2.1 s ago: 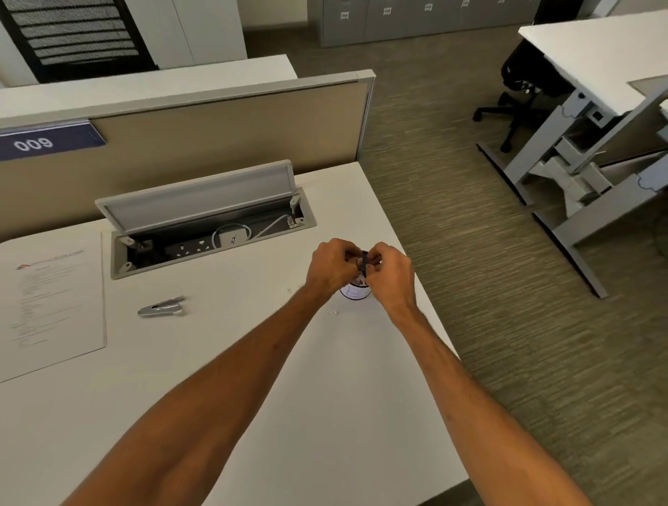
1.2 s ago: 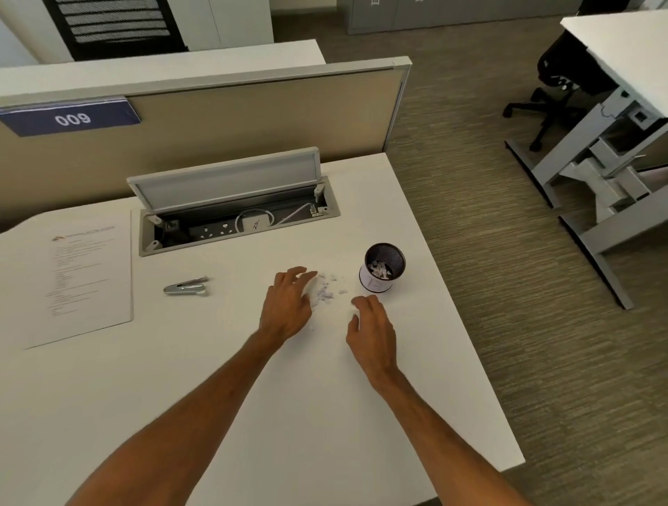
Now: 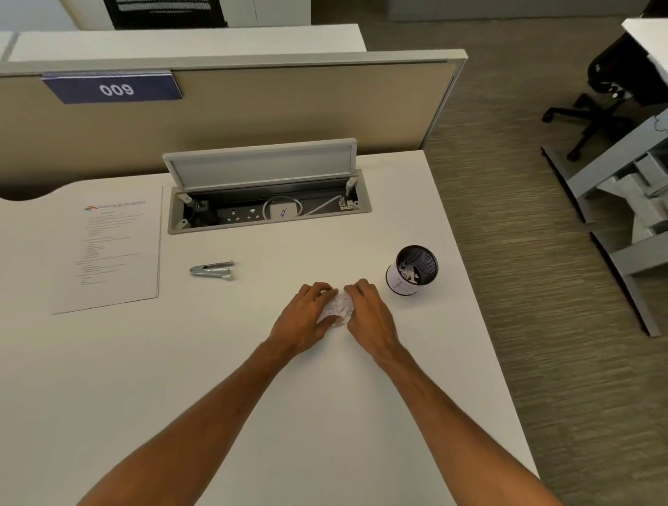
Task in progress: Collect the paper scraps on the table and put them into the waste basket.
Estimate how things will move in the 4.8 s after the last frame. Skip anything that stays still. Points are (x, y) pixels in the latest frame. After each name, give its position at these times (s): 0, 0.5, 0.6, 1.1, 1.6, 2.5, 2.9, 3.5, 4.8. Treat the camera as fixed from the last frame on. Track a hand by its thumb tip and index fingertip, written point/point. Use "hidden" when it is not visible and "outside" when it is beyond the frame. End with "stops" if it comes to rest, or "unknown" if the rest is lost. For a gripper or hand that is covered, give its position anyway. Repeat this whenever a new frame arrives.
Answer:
white paper scraps: (338, 307) (340, 301) (341, 304) (341, 299) (344, 297) (421, 255) (420, 259) (410, 273) (410, 273)
left hand: (337, 316)/(333, 288) (333, 309)/(334, 286) (331, 309)/(333, 286) (334, 299)/(335, 297) (326, 295)/(331, 296) (413, 249)/(412, 248) (414, 253)/(412, 247) (370, 234)/(373, 242) (326, 314)/(334, 297)
right hand: (351, 316)/(347, 299) (346, 314)/(347, 295) (343, 319)/(347, 296) (350, 304)/(348, 301) (354, 300)/(352, 298) (428, 260)/(430, 259) (432, 258)/(431, 254) (427, 262)/(418, 256) (346, 326)/(339, 310)

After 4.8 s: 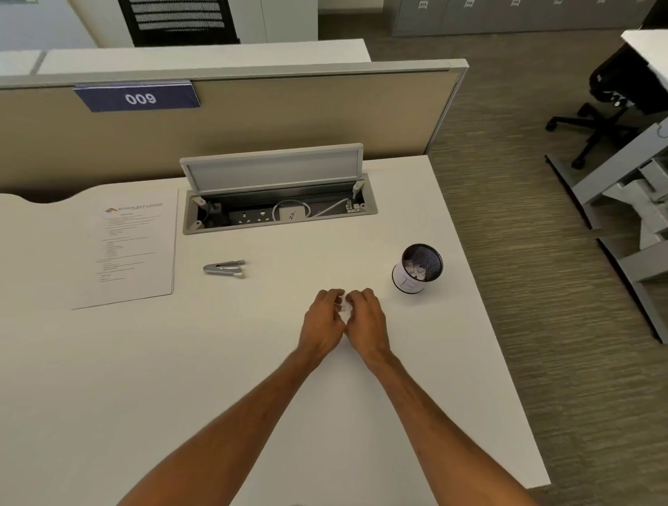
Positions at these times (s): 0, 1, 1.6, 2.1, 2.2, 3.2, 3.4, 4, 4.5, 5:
left hand: (334, 310)/(342, 294) (322, 321)/(337, 275) (328, 302)/(335, 296) (320, 305)/(331, 296) (319, 306)/(332, 296) (338, 302)/(339, 300) (338, 300)/(336, 301) (344, 280)/(347, 276) (418, 247)/(417, 241) (419, 255)/(426, 249)
right hand: (353, 323)/(346, 307) (374, 313)/(359, 296) (351, 312)/(347, 309) (351, 309)/(349, 309) (351, 309)/(350, 308) (431, 260)/(420, 258) (432, 259)/(423, 254) (429, 269)/(424, 263) (413, 282)/(417, 273) (405, 304)/(406, 294)

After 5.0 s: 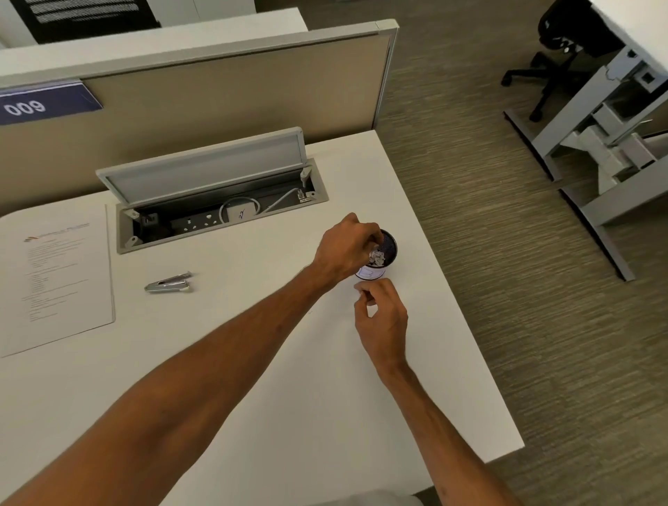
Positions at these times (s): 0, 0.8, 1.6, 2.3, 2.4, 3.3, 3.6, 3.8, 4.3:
left hand: (371, 241)/(378, 233) (337, 233)/(337, 235) (276, 298)/(284, 282) (308, 312)/(303, 307) (306, 310)/(304, 308) (303, 305)/(298, 308) (299, 302)/(296, 310) (292, 305)/(297, 310) (277, 299)/(280, 297)
right hand: (362, 295)/(361, 285) (320, 306)/(318, 305) (314, 308)/(316, 308) (372, 248)/(373, 249) (383, 248)/(382, 250) (383, 251)/(378, 254) (369, 256)/(364, 259) (363, 263)/(358, 264) (311, 308)/(309, 309)

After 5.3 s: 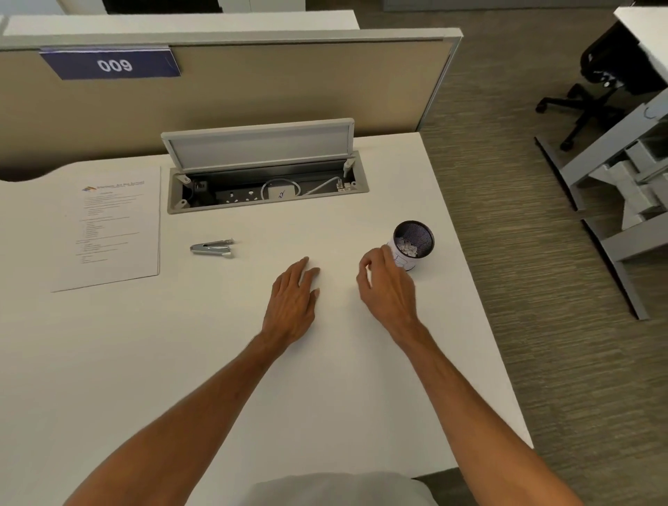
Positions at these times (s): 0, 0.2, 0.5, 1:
right hand: (368, 267)/(370, 266) (418, 236)/(418, 238) (423, 238)/(423, 241) (422, 239)/(422, 244)

